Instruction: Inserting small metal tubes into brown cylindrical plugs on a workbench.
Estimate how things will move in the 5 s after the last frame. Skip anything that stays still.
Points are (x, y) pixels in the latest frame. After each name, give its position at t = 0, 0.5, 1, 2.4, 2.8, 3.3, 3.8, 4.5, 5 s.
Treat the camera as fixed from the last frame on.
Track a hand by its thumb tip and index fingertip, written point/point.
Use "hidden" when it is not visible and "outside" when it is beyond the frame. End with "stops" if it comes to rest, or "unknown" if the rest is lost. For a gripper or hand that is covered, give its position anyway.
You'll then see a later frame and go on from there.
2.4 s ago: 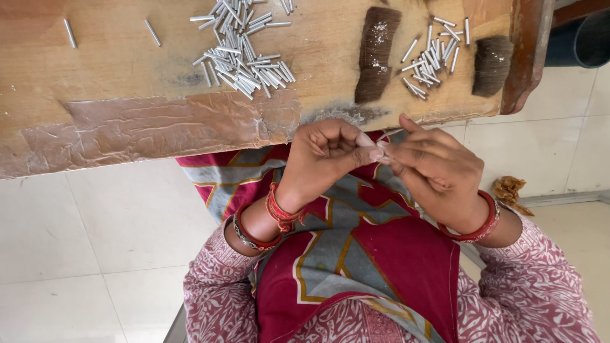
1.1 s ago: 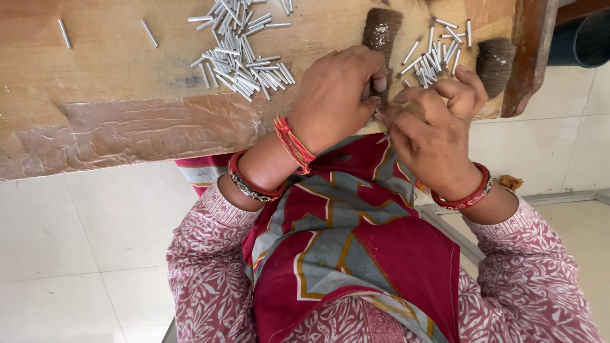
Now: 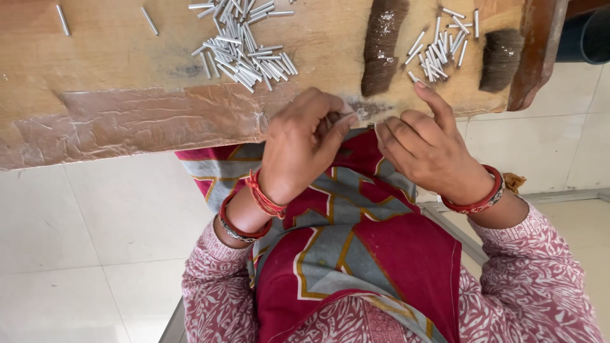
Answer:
long brown bristle bundle: (382, 47) (382, 47) (382, 47) (382, 47) (382, 47) (382, 47) (382, 47) (382, 47) (398, 47)
small silver tube: hidden hidden hidden (389, 157) (386, 139) (387, 140) (390, 149) hidden hidden
left hand: (350, 121)/(340, 113) (369, 143)/(368, 137) (370, 149)/(373, 149) (375, 149)/(375, 141) (370, 132)/(366, 123) (369, 138)/(366, 127) (372, 141)/(370, 133) (352, 87)/(357, 62) (384, 78)/(365, 22)
right hand: (384, 137)/(382, 126) (389, 153)/(387, 140) (403, 151)/(389, 141) (394, 160)/(399, 150) (395, 142)/(393, 130) (385, 155)/(398, 113) (400, 152)/(396, 137) (426, 89)/(441, 61) (389, 89)/(395, 6)

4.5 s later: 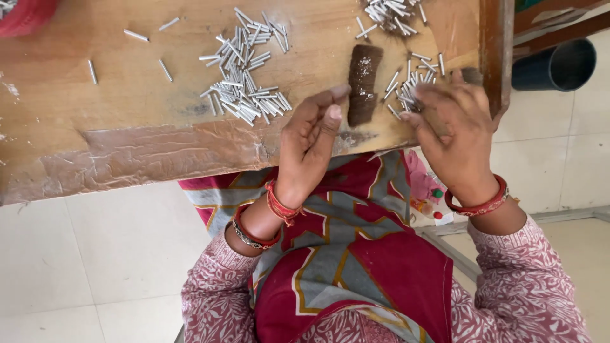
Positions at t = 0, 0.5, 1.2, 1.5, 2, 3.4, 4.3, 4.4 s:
long brown bristle bundle: (363, 85) (379, 81) (373, 97) (368, 99) (366, 101) (367, 98) (363, 90) (363, 90)
left hand: (341, 115)/(345, 93) (367, 108)/(350, 61) (359, 135)/(343, 81) (358, 164)/(343, 111) (366, 123)/(372, 64) (365, 117)/(370, 54) (363, 164)/(360, 158) (366, 167)/(363, 164)
right hand: (408, 115)/(419, 91) (375, 115)/(375, 47) (423, 121)/(403, 50) (426, 156)/(403, 78) (404, 147)/(379, 141) (378, 150)/(380, 141) (380, 170)/(379, 162) (376, 176)/(375, 155)

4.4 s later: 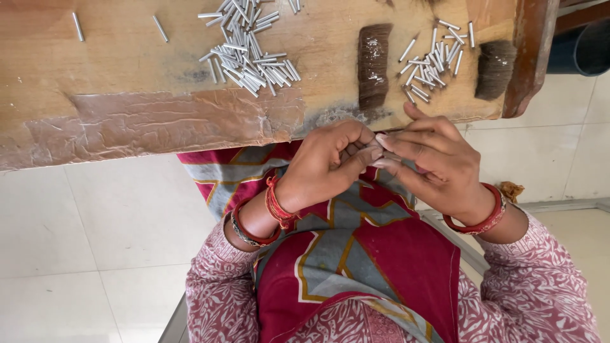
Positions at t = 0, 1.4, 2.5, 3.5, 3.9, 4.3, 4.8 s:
small silver tube: hidden (375, 137) (385, 143) (387, 154) (384, 145) (373, 148) (385, 158)
left hand: (373, 151)/(369, 148) (368, 148)/(376, 129) (367, 140)/(365, 131) (374, 148)/(372, 144) (374, 147)/(368, 144) (358, 144)/(354, 140) (368, 154)/(368, 146)
right hand: (382, 161)/(383, 139) (405, 156)/(398, 150) (400, 151)/(391, 135) (403, 157)/(394, 141) (395, 157)/(396, 147) (386, 156)/(387, 141) (392, 159)/(388, 144)

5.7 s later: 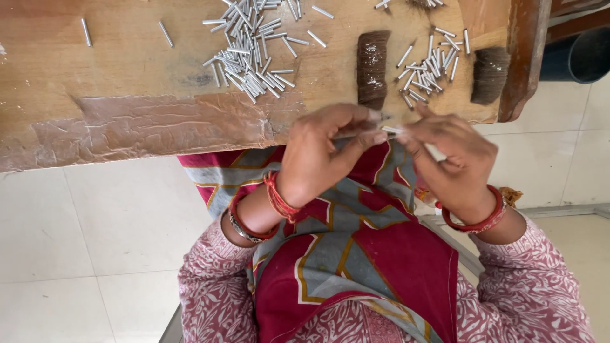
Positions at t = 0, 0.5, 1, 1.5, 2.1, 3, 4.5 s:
long brown bristle bundle: (372, 71) (375, 82) (377, 79) (378, 84) (374, 79) (369, 69) (369, 69)
left hand: (377, 136)/(372, 116) (367, 104)/(380, 64) (367, 108)/(380, 36) (368, 109)/(380, 43) (377, 95)/(383, 39) (364, 149)/(361, 144) (368, 147)/(369, 138)
right hand: (404, 137)/(401, 131) (411, 128)/(383, 122) (385, 127)/(386, 124) (387, 130)/(382, 124) (386, 135)/(384, 126) (384, 156)/(382, 147) (396, 158)/(400, 152)

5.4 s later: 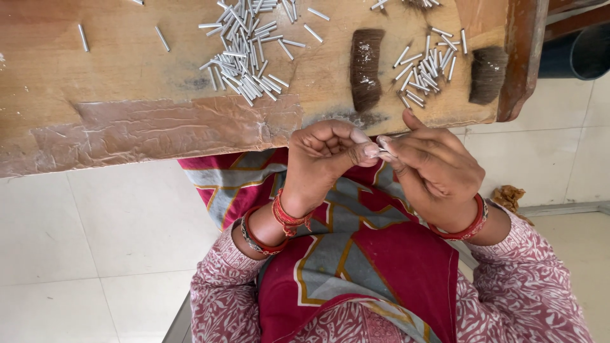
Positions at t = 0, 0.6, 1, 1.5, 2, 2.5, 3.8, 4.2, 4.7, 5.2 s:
long brown bristle bundle: (366, 70) (366, 70) (366, 70) (366, 70) (366, 70) (366, 70) (366, 70) (366, 70) (393, 125) (408, 135)
left hand: (365, 146)/(362, 137) (368, 147)/(367, 139) (370, 154)/(369, 147) (370, 147)/(369, 141) (325, 73)/(312, 65) (314, 73)/(303, 71) (343, 93)/(330, 91) (353, 118)/(343, 70) (383, 148)/(359, 86) (401, 159)/(378, 94)
right hand: (395, 152)/(387, 139) (390, 159)/(391, 144) (395, 168)/(392, 157) (393, 161)/(389, 148) (403, 68)/(430, 32) (391, 64)/(425, 24) (408, 75)/(435, 41) (379, 139)/(396, 50) (385, 152)/(393, 75) (460, 163)/(433, 84)

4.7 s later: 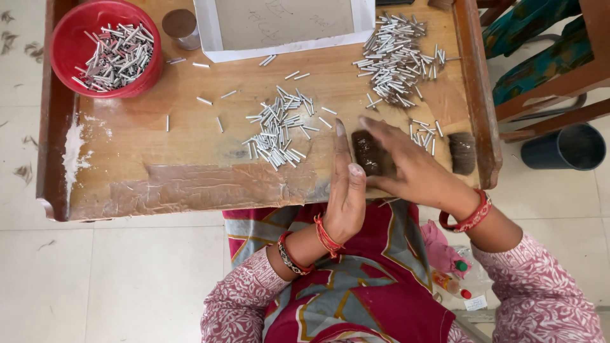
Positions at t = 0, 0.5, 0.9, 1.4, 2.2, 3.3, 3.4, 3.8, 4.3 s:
long brown bristle bundle: (368, 154) (380, 161) (375, 156) (375, 159) (376, 162) (370, 151) stops
left hand: (357, 167)/(340, 128) (374, 177)/(357, 134) (357, 184)/(345, 144) (371, 170)/(376, 138) (372, 179)/(377, 127) (366, 180)/(358, 147) (358, 187)/(350, 159) (370, 215)/(365, 204) (376, 210)/(376, 212)
right hand: (369, 182)/(367, 120) (421, 178)/(400, 127) (436, 190)/(408, 135) (408, 190)/(386, 186) (389, 198)/(385, 193) (393, 203)/(382, 193) (392, 206)/(381, 193) (384, 217)/(383, 206) (389, 216)/(383, 203)

